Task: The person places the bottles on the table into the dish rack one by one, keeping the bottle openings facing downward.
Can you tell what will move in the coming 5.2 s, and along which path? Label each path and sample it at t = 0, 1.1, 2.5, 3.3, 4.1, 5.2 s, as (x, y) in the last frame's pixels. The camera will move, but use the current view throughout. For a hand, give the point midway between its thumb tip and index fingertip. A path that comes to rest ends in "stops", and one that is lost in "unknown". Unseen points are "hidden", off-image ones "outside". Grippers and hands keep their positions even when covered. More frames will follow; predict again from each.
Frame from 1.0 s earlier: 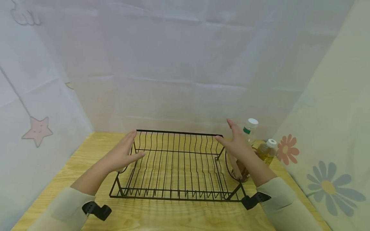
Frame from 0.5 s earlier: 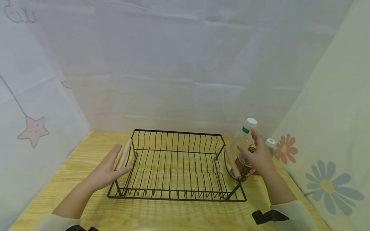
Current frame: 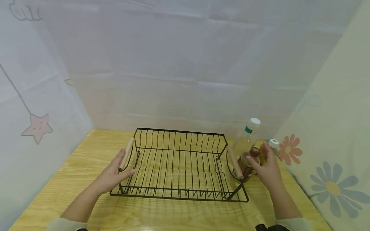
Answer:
brown-label bottle with dark red cap: (247, 165) (248, 164) (251, 135) (218, 128) (195, 140) (182, 155)
right hand: (261, 149) (255, 160) (260, 127) (221, 121) (196, 136) (182, 155)

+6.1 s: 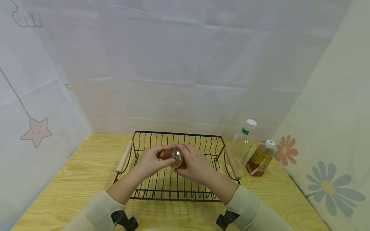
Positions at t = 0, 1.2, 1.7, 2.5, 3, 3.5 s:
brown-label bottle with dark red cap: (179, 158) (174, 146) (176, 146) (180, 148) (179, 148) (170, 145)
left hand: (177, 154) (159, 149) (161, 152) (170, 161) (153, 159) (126, 172)
right hand: (178, 159) (196, 141) (198, 137) (197, 132) (189, 130) (176, 129)

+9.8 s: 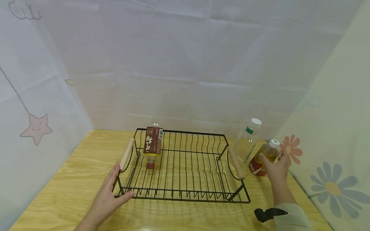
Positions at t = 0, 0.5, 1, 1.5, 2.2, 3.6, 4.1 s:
yellow and red label bottle with white cap: (264, 158) (265, 158) (268, 157) (281, 148) (272, 133) (210, 138) (195, 146)
right hand: (279, 151) (274, 153) (278, 152) (292, 141) (282, 123) (213, 131) (196, 143)

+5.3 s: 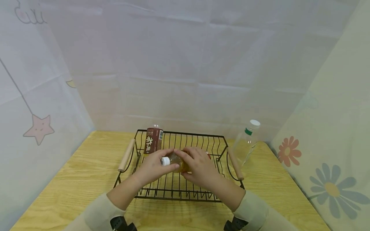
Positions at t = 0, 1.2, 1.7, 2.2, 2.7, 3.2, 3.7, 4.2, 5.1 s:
yellow and red label bottle with white cap: (183, 161) (183, 149) (186, 151) (185, 151) (184, 150) (184, 148) (179, 142) (175, 144) (174, 146)
left hand: (180, 157) (170, 153) (178, 163) (178, 163) (178, 164) (162, 164) (136, 167) (133, 171) (134, 171)
right hand: (181, 163) (203, 137) (204, 135) (202, 134) (198, 135) (193, 130) (186, 124) (180, 126) (179, 128)

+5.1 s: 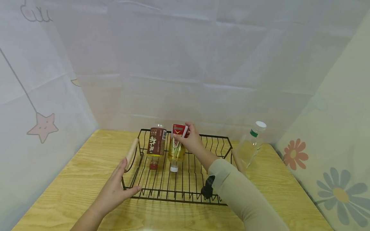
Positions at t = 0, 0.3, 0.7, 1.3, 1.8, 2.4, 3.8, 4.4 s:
right hand: (183, 128) (182, 128) (181, 128) (183, 128) (191, 126) (220, 124) (264, 139) (260, 140)

